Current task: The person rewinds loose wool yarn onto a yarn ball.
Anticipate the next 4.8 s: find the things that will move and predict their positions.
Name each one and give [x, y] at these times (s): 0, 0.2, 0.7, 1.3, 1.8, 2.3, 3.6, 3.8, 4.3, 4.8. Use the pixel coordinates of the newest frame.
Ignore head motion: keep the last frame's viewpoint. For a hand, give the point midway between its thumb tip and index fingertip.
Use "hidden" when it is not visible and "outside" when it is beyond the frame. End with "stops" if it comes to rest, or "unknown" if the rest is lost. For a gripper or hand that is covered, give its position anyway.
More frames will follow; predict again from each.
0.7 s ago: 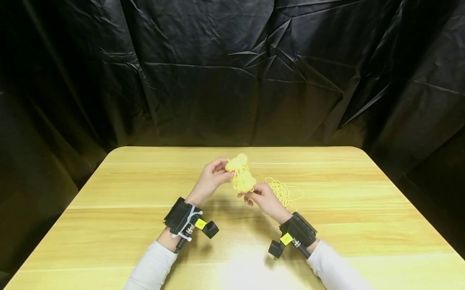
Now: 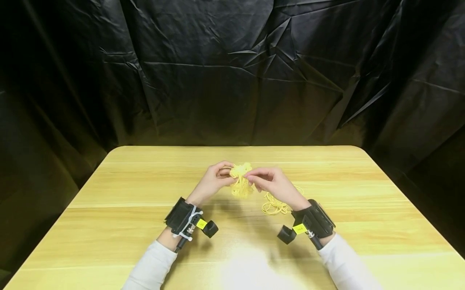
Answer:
yellow yarn ball with loose strand: [242, 180] [244, 185] [247, 192] [240, 173] [237, 172] [244, 187] [235, 167] [237, 171] [247, 192] [247, 186]
left hand: [232, 174] [235, 178] [240, 184] [228, 169] [227, 169] [236, 179] [225, 165] [229, 168] [241, 185] [236, 177]
right hand: [241, 180] [243, 170] [245, 168] [235, 194] [235, 193] [245, 168] [231, 194] [235, 186] [241, 166] [244, 179]

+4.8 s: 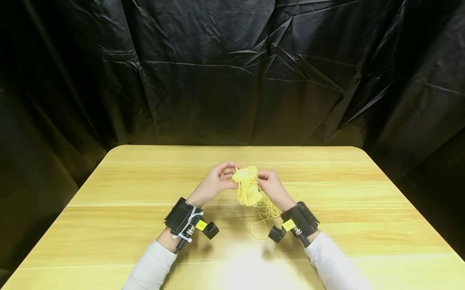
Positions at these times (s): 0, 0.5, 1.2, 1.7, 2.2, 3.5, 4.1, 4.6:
yellow yarn ball with loose strand: [247, 186] [240, 173] [237, 175] [248, 197] [243, 178] [240, 182] [247, 198] [249, 193]
left hand: [236, 177] [227, 168] [231, 174] [242, 190] [232, 174] [235, 178] [238, 188] [240, 181]
right hand: [244, 179] [236, 197] [239, 184] [242, 171] [243, 187] [237, 179] [238, 174] [244, 173]

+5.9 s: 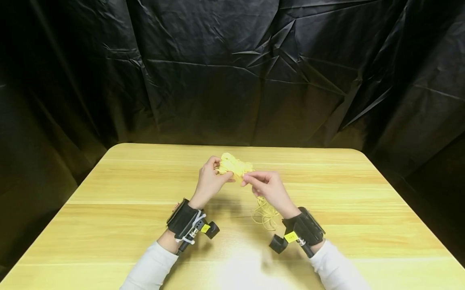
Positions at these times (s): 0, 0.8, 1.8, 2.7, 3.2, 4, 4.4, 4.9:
yellow yarn ball with loose strand: [235, 168] [240, 175] [247, 198] [235, 171] [238, 173] [243, 190] [235, 175] [236, 167]
left hand: [224, 169] [233, 172] [242, 192] [226, 169] [229, 167] [235, 183] [226, 170] [224, 164]
right hand: [238, 179] [233, 193] [241, 185] [230, 188] [230, 193] [241, 174] [241, 171] [227, 194]

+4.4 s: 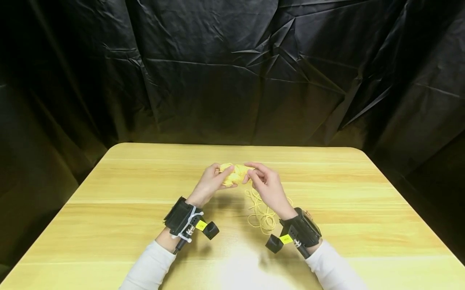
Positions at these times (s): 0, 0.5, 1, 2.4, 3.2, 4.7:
yellow yarn ball with loose strand: [235, 174] [236, 166] [239, 180] [238, 172] [242, 183] [239, 187]
left hand: [226, 169] [224, 163] [231, 173] [226, 168] [234, 177] [231, 181]
right hand: [241, 170] [227, 193] [239, 192] [228, 190] [243, 194] [240, 172]

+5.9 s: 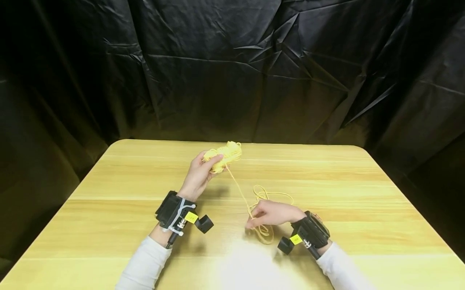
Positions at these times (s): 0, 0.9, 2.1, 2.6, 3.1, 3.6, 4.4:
yellow yarn ball with loose strand: [223, 156] [242, 174] [241, 171] [244, 175] [248, 183] [248, 195] [242, 175]
left hand: [216, 155] [234, 170] [233, 168] [235, 171] [239, 178] [241, 189] [231, 171]
right hand: [242, 225] [238, 185] [234, 184] [234, 195] [242, 189] [247, 177] [234, 196]

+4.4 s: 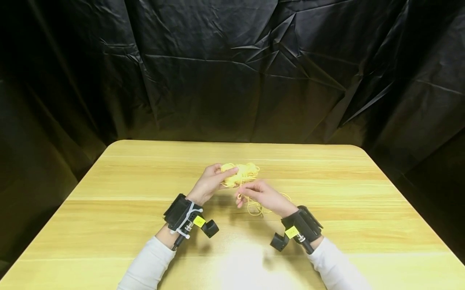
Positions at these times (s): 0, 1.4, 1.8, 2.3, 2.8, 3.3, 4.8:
yellow yarn ball with loose strand: [239, 175] [240, 189] [238, 176] [241, 177] [245, 190] [239, 186] [244, 191]
left hand: [228, 171] [236, 183] [231, 174] [233, 174] [238, 187] [237, 179] [239, 187]
right hand: [231, 196] [242, 177] [227, 199] [229, 199] [243, 188] [242, 177] [244, 181]

